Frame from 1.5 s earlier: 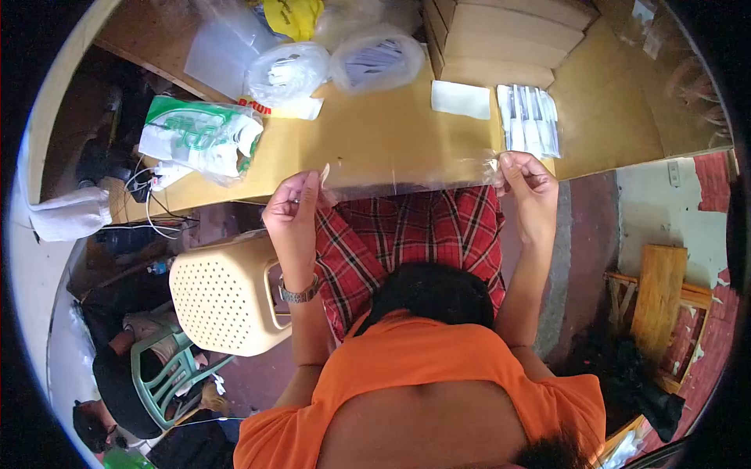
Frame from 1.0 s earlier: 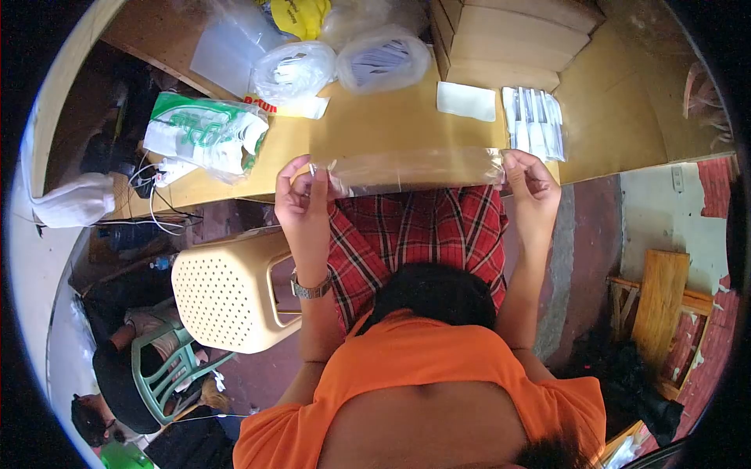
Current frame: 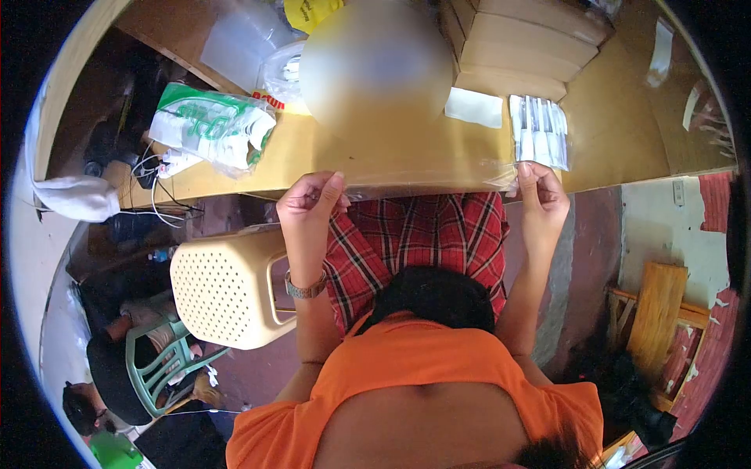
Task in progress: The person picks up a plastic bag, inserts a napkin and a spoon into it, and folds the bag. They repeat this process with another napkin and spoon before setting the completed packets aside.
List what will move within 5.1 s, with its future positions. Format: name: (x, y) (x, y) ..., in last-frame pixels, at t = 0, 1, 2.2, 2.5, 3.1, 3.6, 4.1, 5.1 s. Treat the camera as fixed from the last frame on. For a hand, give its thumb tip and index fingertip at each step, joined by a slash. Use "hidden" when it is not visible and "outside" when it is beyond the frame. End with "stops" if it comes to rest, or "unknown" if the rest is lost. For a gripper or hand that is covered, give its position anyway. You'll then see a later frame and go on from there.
clear plastic sleeve bag: (428, 179) (400, 255) (413, 211) (401, 207) (425, 208) (372, 137) (379, 141) (339, 146)
left hand: (338, 179)/(339, 180) (414, 238)/(411, 224) (314, 203)/(315, 199) (396, 211)/(392, 183) (374, 220)/(372, 220) (331, 149)/(327, 144) (366, 168)/(359, 142) (376, 174)/(362, 148)
right hand: (522, 167)/(518, 165) (429, 214)/(431, 205) (492, 193)/(499, 184) (446, 211)/(446, 201) (491, 173)/(491, 168) (473, 124)/(476, 107) (476, 114)/(476, 109) (468, 114)/(471, 110)

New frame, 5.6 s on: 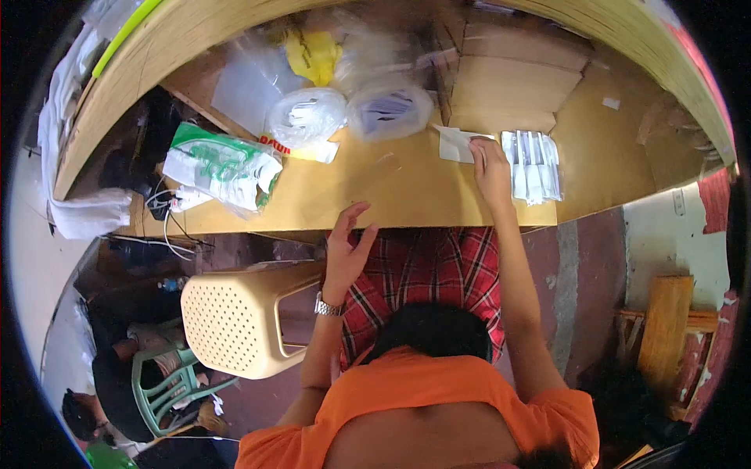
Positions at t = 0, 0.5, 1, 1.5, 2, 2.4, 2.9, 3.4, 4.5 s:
white paper napkin: (461, 140) (390, 210) (408, 199) stops
white plastic spoon: hidden hidden hidden hidden hidden hidden hidden (396, 193) (397, 222)
pale lilac plastic fork: hidden hidden hidden hidden hidden (430, 124) (472, 171) (410, 195) (403, 224)
left hand: (375, 227)/(362, 203) (377, 207)/(378, 201) (388, 215)/(377, 196) (423, 218)/(418, 191) (296, 122)/(298, 115) (310, 112)/(309, 113) (264, 140)/(263, 138) (396, 235)/(397, 232) (393, 200)/(397, 189)
right hand: (475, 146)/(476, 141) (412, 200)/(411, 190) (425, 191)/(417, 182) (388, 117)/(385, 112) (393, 109)/(392, 105) (424, 134)/(429, 124) (471, 175)/(470, 162) (417, 196)/(400, 191) (407, 232)/(391, 228)

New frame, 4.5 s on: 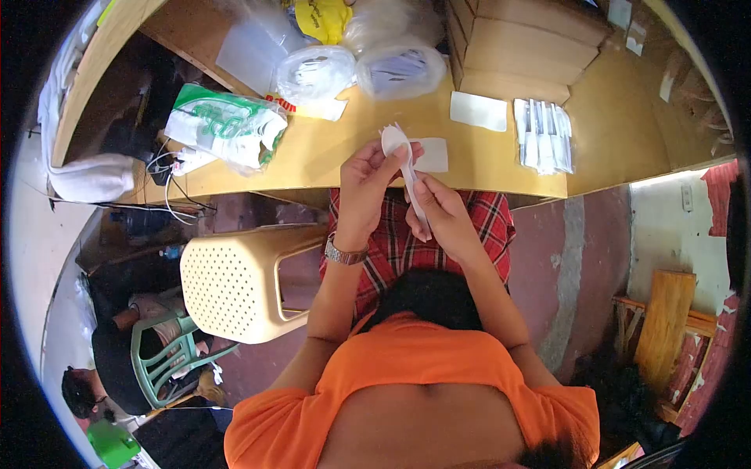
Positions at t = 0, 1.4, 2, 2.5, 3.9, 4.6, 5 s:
white plastic spoon: (406, 174) (404, 176) (388, 180) (374, 172) (385, 156) (387, 149) (386, 150)
pale lilac plastic fork: (412, 176) (400, 186) (387, 190) (379, 164) (379, 157) stops
left hand: (402, 149)/(407, 140) (386, 155)/(390, 132) (375, 147)/(382, 132) (348, 170)/(343, 129) (390, 161)/(400, 153) stops
right hand: (416, 184)/(399, 181) (414, 192)/(395, 200) (408, 203)/(386, 198) (426, 210)/(417, 179) (423, 195)/(386, 199) (427, 196)/(404, 204) (423, 201)/(399, 204)

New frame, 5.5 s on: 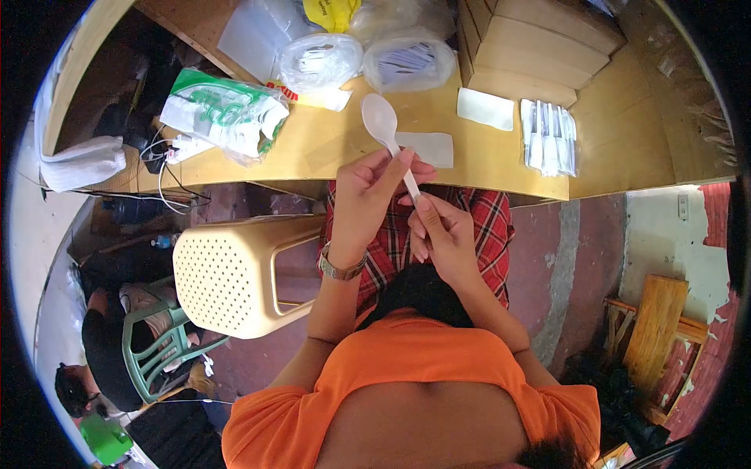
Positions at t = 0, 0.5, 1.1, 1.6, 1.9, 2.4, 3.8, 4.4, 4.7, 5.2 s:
white paper napkin: (425, 149) (425, 149) (426, 150) (427, 146) (428, 152) (423, 170) (419, 176) (419, 186) (416, 191) (412, 198)
white plastic spoon: (393, 148) (408, 158) (493, 160) (483, 170) (471, 176) (466, 180) (442, 174) (445, 180) stops
left hand: (406, 154)/(418, 157) (416, 169)/(429, 174) (420, 160)/(418, 149) (420, 165)/(420, 160) (422, 168)/(418, 164) (422, 165)/(413, 165) (425, 160)/(424, 148) (428, 173)/(428, 165) stops
right hand: (423, 200)/(400, 204) (428, 191)/(409, 188) (499, 186)/(486, 197) (491, 191)/(480, 204) (482, 196)/(473, 208) (478, 198)/(471, 209) (456, 179)/(458, 188) (461, 182)/(457, 182) (459, 186)/(446, 169) (459, 189)/(447, 174)

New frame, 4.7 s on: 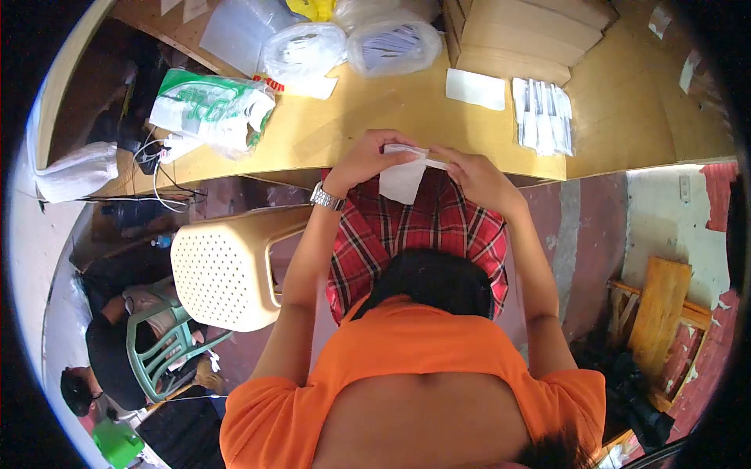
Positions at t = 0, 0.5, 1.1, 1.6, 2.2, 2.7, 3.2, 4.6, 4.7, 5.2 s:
white paper napkin: (402, 175) (399, 181) (397, 182) (397, 181) (395, 175) (395, 172) (398, 159) (396, 163) (395, 161) (392, 171)
white plastic spoon: (433, 163) (432, 165) (433, 167) (433, 167) (432, 167) (435, 165) (445, 147) (438, 178) (437, 178) (436, 184)
left hand: (414, 158)/(414, 150) (418, 160)/(416, 152) (416, 156)/(416, 153) (416, 157)/(416, 152) (416, 154)/(416, 136) (393, 135)/(403, 132) (379, 166)/(385, 155) (396, 143)/(392, 116) (393, 140)/(390, 114) (381, 145)/(387, 142)
right hand: (448, 167)/(434, 151) (448, 170)/(435, 156) (443, 170)/(424, 158) (442, 168)/(424, 160) (442, 171)/(423, 159) (446, 167)/(426, 157) (460, 149)/(435, 143) (461, 179)/(429, 173) (460, 179)/(431, 174) (459, 185)/(427, 179)

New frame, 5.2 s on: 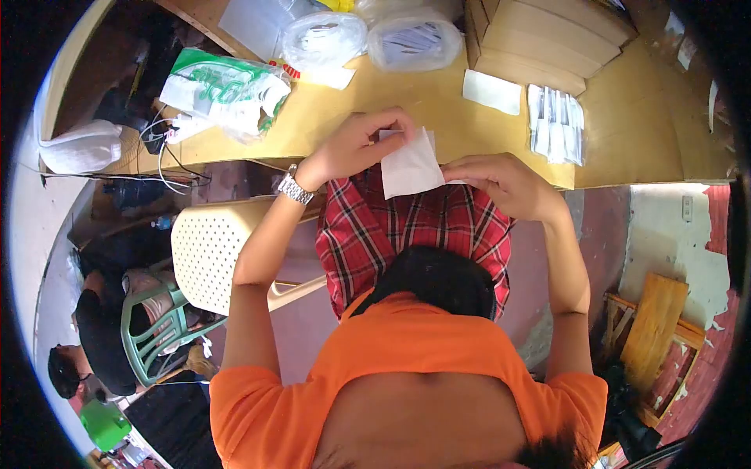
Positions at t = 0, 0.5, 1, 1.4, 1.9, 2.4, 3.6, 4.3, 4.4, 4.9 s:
white paper napkin: (411, 165) (414, 178) (418, 156) (419, 145) (417, 142) (413, 141) (407, 141) (408, 135) stops
white plastic spoon: (453, 182) (454, 182) (458, 165) (457, 156) (454, 153) (449, 154) (443, 158) (443, 154) (443, 155) (446, 161)
left hand: (402, 138)/(408, 136) (393, 164)/(407, 166) (394, 162)/(402, 148) (403, 155)/(404, 144) (404, 153)/(417, 142) (406, 148)/(413, 143) (398, 145)/(407, 139) (402, 146)/(407, 146) (402, 145)/(407, 147) (399, 143)/(401, 144)
right hand: (476, 185)/(445, 176) (468, 182)/(447, 176) (468, 165)/(448, 161) (467, 161)/(448, 151) (467, 159)/(448, 149) (467, 152)/(454, 119) (459, 171)/(432, 149) (461, 163)/(438, 143) (461, 160)/(436, 135) (457, 168)/(434, 150)

